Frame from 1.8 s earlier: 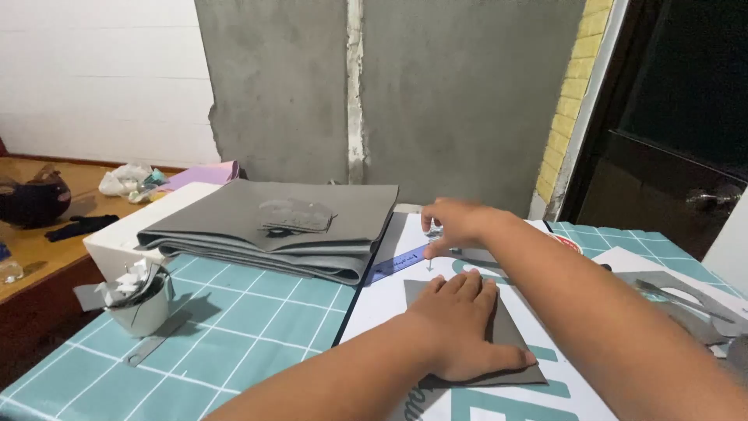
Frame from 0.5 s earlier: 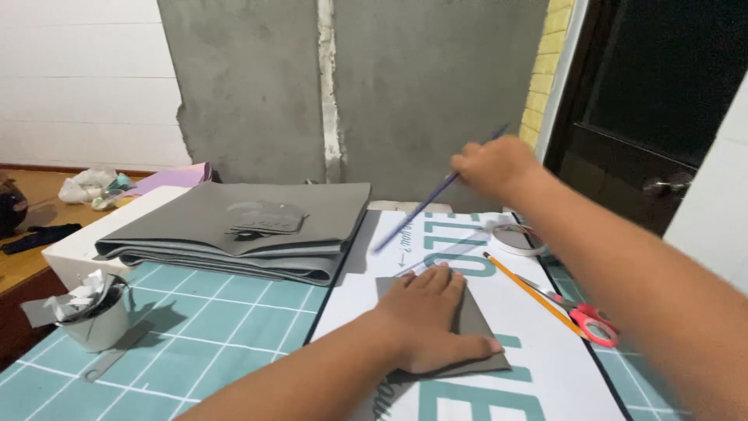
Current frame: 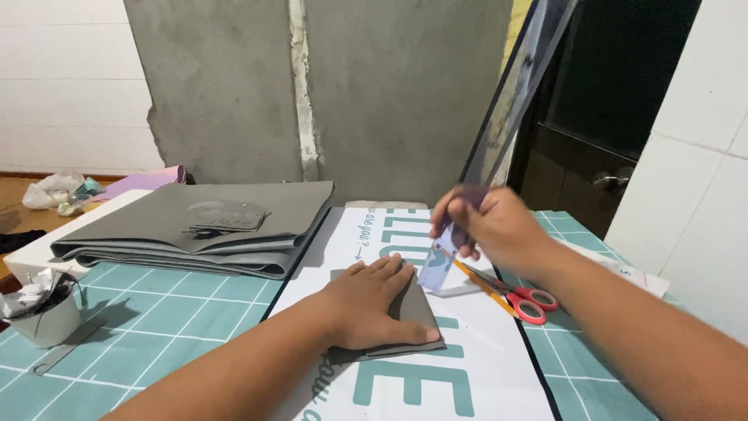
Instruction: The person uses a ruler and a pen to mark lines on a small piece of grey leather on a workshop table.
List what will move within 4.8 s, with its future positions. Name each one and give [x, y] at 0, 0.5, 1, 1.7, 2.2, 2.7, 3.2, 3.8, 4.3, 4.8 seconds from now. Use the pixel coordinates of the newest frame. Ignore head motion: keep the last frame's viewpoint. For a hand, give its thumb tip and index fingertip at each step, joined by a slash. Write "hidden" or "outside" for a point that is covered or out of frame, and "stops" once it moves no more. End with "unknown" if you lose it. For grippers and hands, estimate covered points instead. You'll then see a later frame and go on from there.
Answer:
translucent purple ruler: [497, 134] [448, 215] [430, 239] [421, 234] [424, 217] [412, 222] [422, 210] [415, 193] [417, 191] [425, 187]
left hand: [436, 334]/[411, 264] [446, 339]/[414, 271] [442, 347]/[412, 268] [438, 344]/[416, 271] [437, 347]/[411, 269] [435, 346]/[407, 269] [435, 346]/[403, 267] [431, 347]/[396, 268] stops
right hand: [445, 201]/[434, 227] [432, 286]/[431, 271] [439, 310]/[430, 293] [437, 311]/[428, 299] [433, 283]/[427, 276] [432, 290]/[424, 279] [423, 272]/[424, 264] [415, 253]/[420, 242] [413, 245]/[421, 236] [419, 236]/[419, 232]

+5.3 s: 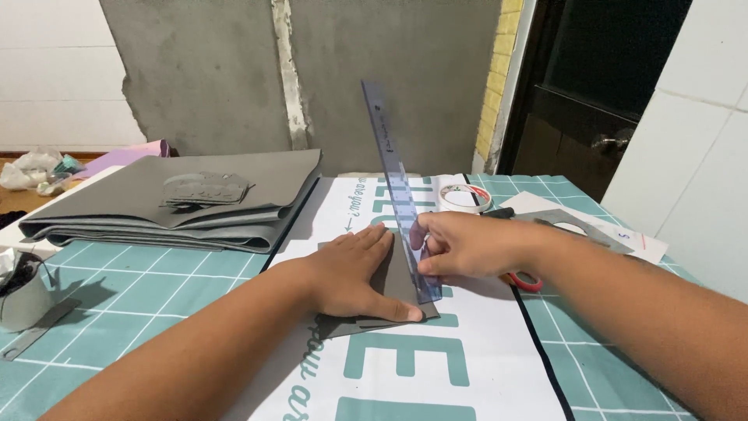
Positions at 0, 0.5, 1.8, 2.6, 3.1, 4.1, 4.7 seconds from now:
translucent purple ruler: [397, 191] [400, 175] [402, 149] [409, 166] [439, 123] [406, 179] [406, 172]
left hand: [417, 314]/[386, 236] [421, 313]/[388, 236] [418, 314]/[388, 236] [416, 284]/[389, 236] [414, 290]/[389, 237] [426, 308]/[395, 239] [422, 309]/[389, 237]
right hand: [426, 263]/[410, 247] [413, 246]/[415, 235] [402, 213]/[409, 203] [402, 216]/[410, 209] [406, 186]/[415, 181] [413, 253]/[411, 234] [405, 232]/[408, 222]

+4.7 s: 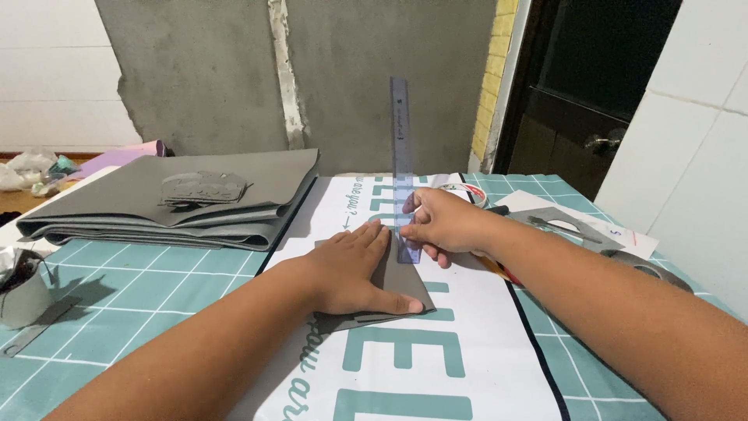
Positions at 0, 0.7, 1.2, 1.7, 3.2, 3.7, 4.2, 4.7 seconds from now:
translucent purple ruler: [403, 171] [404, 149] [407, 133] [400, 178] [397, 144] [407, 120] [483, 154] [475, 178]
small folded grey leather piece: [369, 280] [369, 280] [369, 280] [369, 280] [369, 280] [369, 280] [380, 287] [413, 298]
left hand: [420, 304]/[386, 235] [419, 309]/[381, 235] [421, 308]/[381, 235] [418, 307]/[384, 230] [420, 307]/[386, 233] [421, 305]/[385, 234] [397, 243]/[356, 241] [382, 282]/[356, 266]
right hand: [402, 230]/[405, 219] [396, 208]/[403, 195] [397, 200]/[408, 188] [406, 238]/[408, 232] [395, 206]/[402, 195] [393, 197]/[405, 185] [435, 217]/[435, 199] [419, 227]/[427, 219]

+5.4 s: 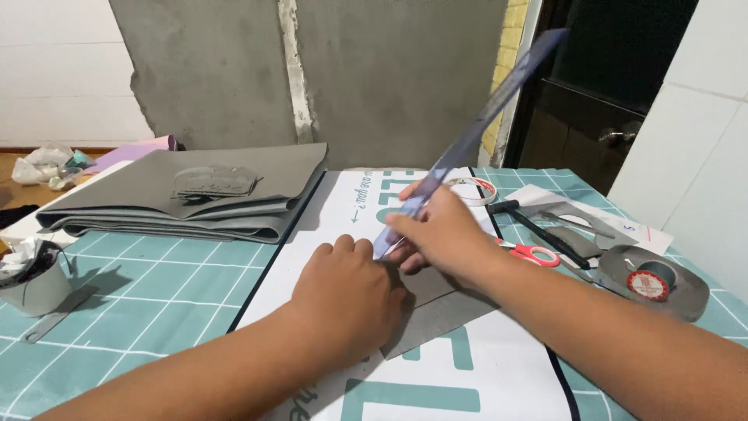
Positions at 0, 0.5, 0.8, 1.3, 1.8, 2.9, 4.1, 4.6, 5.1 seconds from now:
translucent purple ruler: [462, 149] [446, 156] [456, 156] [488, 149] [510, 131] [459, 142] [478, 149] [499, 147] [542, 115]
left hand: [406, 290]/[377, 292] [401, 304]/[358, 304] [394, 299]/[366, 272] [395, 301]/[374, 266] [399, 299]/[385, 259] [397, 301]/[367, 278] stops
right hand: [387, 215]/[401, 202] [376, 245]/[395, 217] [396, 242]/[408, 218] [427, 234]/[438, 216] [450, 223]/[459, 209] [392, 238]/[390, 233] [418, 240]/[422, 231] [435, 234]/[438, 229] [454, 196]/[454, 193]

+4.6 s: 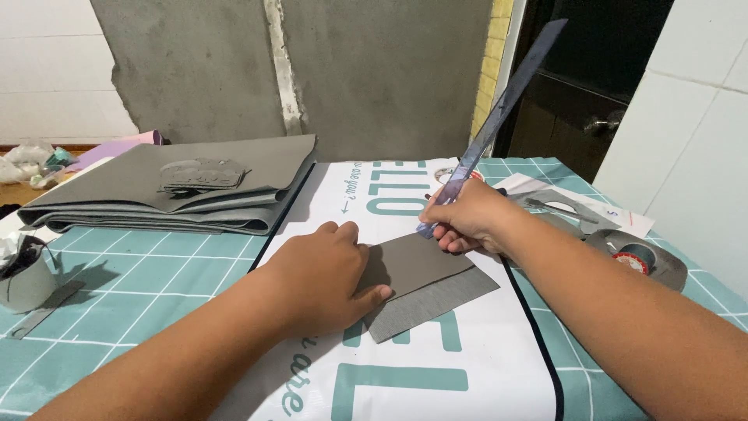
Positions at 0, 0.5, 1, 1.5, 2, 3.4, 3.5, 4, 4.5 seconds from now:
translucent purple ruler: [487, 132] [529, 99] [448, 121] [471, 131] [490, 132] [459, 122] [459, 127] [484, 127] [511, 118]
left hand: [384, 285]/[356, 260] [384, 286]/[356, 261] [385, 279]/[366, 257] [381, 280]/[365, 253] [381, 281]/[365, 252] stops
right hand: [426, 221]/[428, 215] [444, 181]/[444, 179] [385, 230]/[386, 226] [413, 225]/[413, 219] [429, 220]/[433, 217] [395, 224]/[393, 221] [397, 227]/[396, 223] [426, 221]/[426, 220] [447, 211]/[449, 206]

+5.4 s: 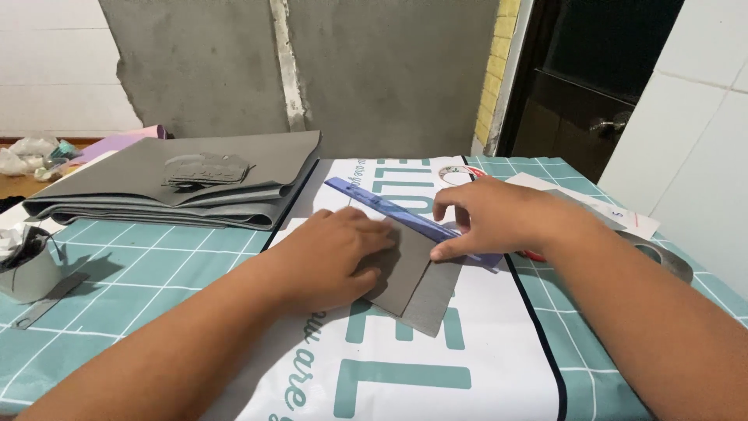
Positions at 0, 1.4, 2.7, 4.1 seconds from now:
translucent purple ruler: [409, 219] [398, 208] [398, 208] hidden
small folded grey leather piece: [397, 268] [393, 269] [398, 269] [392, 176]
left hand: [384, 270]/[393, 244] [363, 252]/[382, 250] [356, 278]/[371, 242] [371, 205]/[373, 184]
right hand: [440, 251]/[440, 223] [461, 403]/[399, 254] [409, 261]/[407, 242] [424, 198]/[424, 203]

